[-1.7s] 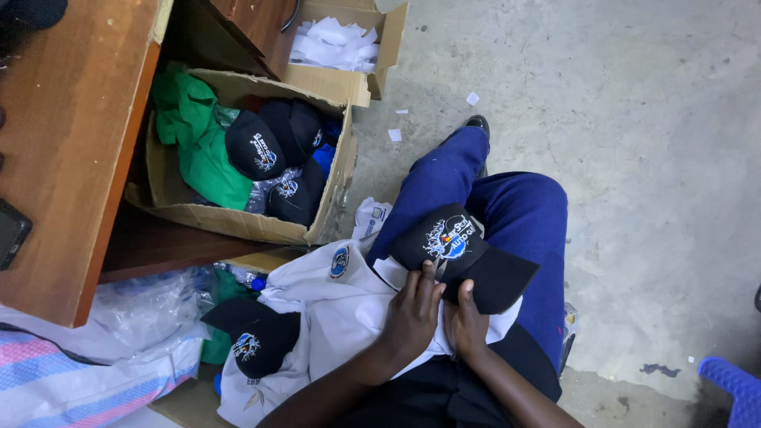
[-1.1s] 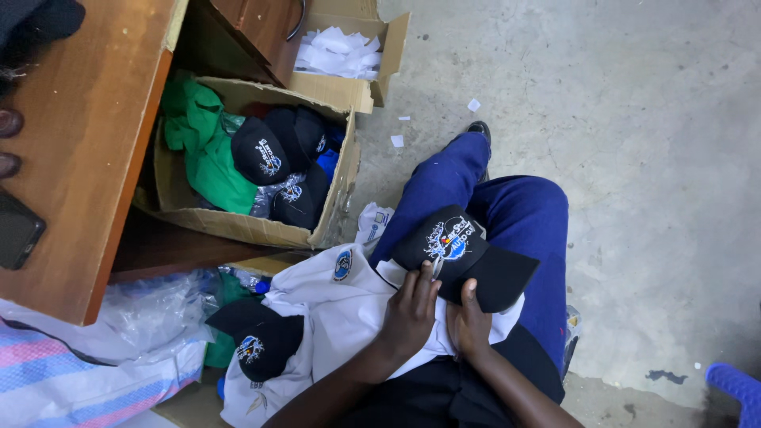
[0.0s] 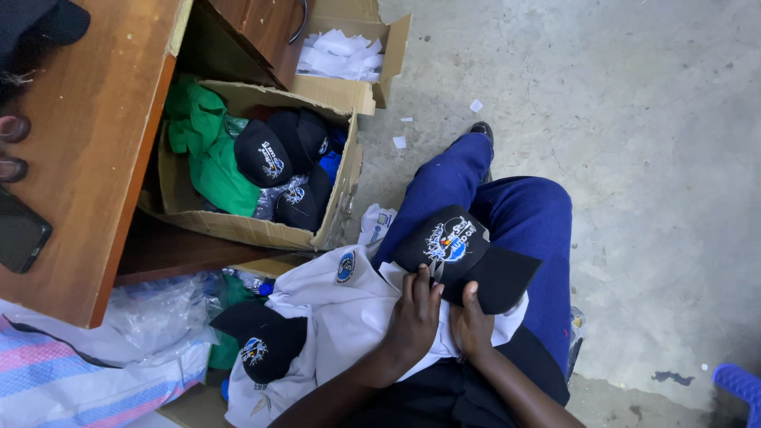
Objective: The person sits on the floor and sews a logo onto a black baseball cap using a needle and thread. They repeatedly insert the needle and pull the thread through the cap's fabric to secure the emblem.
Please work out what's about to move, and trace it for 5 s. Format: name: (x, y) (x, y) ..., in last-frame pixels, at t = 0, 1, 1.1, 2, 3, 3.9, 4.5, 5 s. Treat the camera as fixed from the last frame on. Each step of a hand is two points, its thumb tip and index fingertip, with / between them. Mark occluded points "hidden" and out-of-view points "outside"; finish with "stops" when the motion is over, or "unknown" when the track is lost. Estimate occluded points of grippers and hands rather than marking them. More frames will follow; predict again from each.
black baseball cap with embroidered logo: (464, 254) (468, 255) (468, 256) (485, 251) (478, 251) stops
left hand: (443, 295)/(427, 273) (443, 292)/(428, 270) (442, 291)/(428, 270) (442, 293)/(446, 266) (441, 296)/(445, 280) (437, 286)/(441, 266) (443, 290)/(444, 266) (439, 291)/(437, 264)
right hand: (467, 296)/(469, 277) (476, 290)/(472, 281) (473, 292)/(471, 281) (493, 291)/(492, 278) (491, 282)/(489, 247) (485, 290)/(483, 257) stops

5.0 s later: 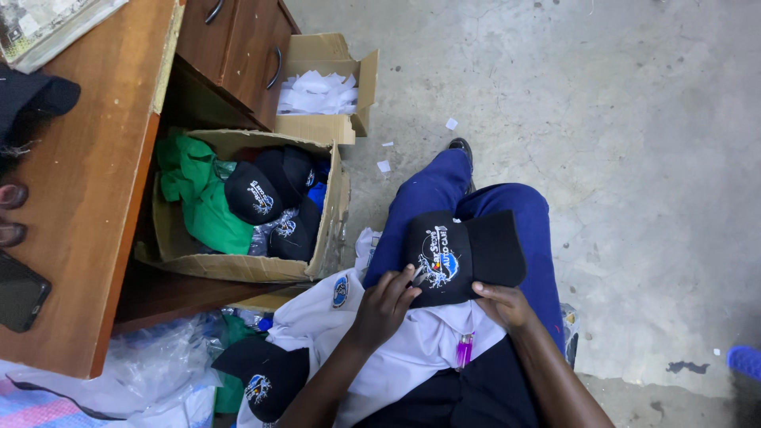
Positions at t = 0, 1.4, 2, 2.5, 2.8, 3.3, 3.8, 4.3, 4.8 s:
small pink-handled thread snips: (415, 279) (347, 263) (427, 295) (400, 272) (410, 288) stops
left hand: (422, 299)/(417, 273) (362, 257)/(345, 231) (444, 303)/(467, 294) (412, 285)/(406, 254) (419, 311)/(406, 273) (424, 305)/(410, 278) (419, 307)/(410, 286) stops

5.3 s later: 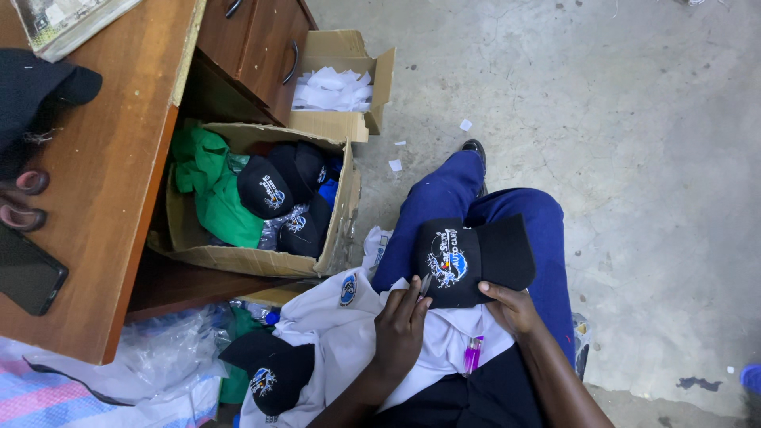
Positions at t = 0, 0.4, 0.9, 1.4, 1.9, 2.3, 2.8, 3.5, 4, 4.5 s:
small pink-handled thread snips: (424, 289) (422, 282) (419, 278) stops
left hand: (429, 306)/(418, 285) (421, 298)/(425, 278) (425, 296)/(434, 276) (419, 290)/(426, 275) stops

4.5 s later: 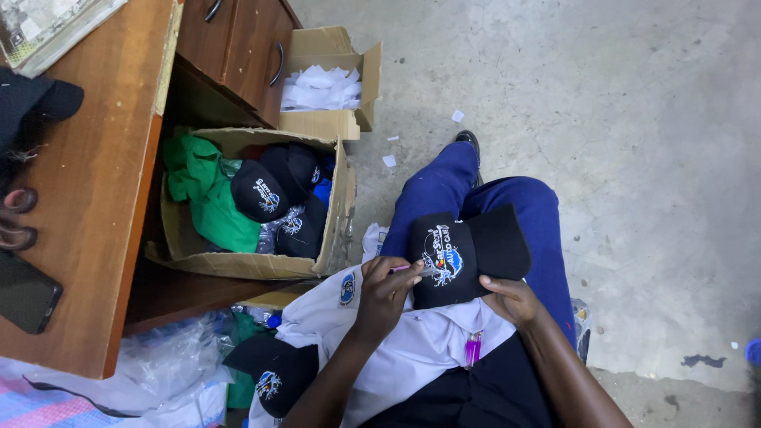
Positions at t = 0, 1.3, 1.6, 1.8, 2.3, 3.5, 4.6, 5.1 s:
left hand: (419, 284)/(426, 269) (420, 288)/(430, 275) (419, 284)/(430, 273) (421, 285)/(429, 271) (420, 286)/(427, 275) (418, 288)/(426, 279) (420, 298)/(427, 284) (417, 294)/(427, 287)
right hand: (480, 294)/(472, 259) (482, 291)/(475, 257) (483, 291)/(473, 259) (482, 289)/(472, 257) (483, 289)/(474, 255) (480, 288)/(472, 254) (484, 281)/(468, 257) (486, 276)/(468, 254)

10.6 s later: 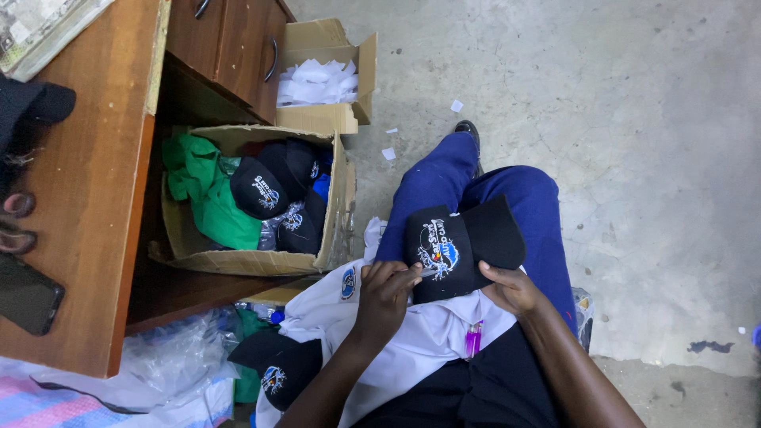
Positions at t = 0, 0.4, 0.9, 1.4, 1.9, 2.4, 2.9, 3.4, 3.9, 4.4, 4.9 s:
left hand: (419, 285)/(424, 272) (420, 279)/(423, 261) (425, 284)/(430, 270) (419, 282)/(426, 265) (420, 281)/(426, 263) (419, 275)/(425, 256) (423, 274)/(428, 259) (418, 278)/(423, 261) (422, 279)/(425, 261) (420, 282)/(424, 266) (425, 284)/(426, 268)
right hand: (482, 273)/(469, 246) (476, 282)/(465, 252) (478, 281)/(469, 247) (477, 282)/(470, 247) (475, 284)/(466, 250) (474, 282)/(466, 251) (474, 283)/(466, 251) (475, 280)/(466, 249) (478, 279)/(469, 246) (476, 278)/(460, 260) (476, 278)/(459, 265)

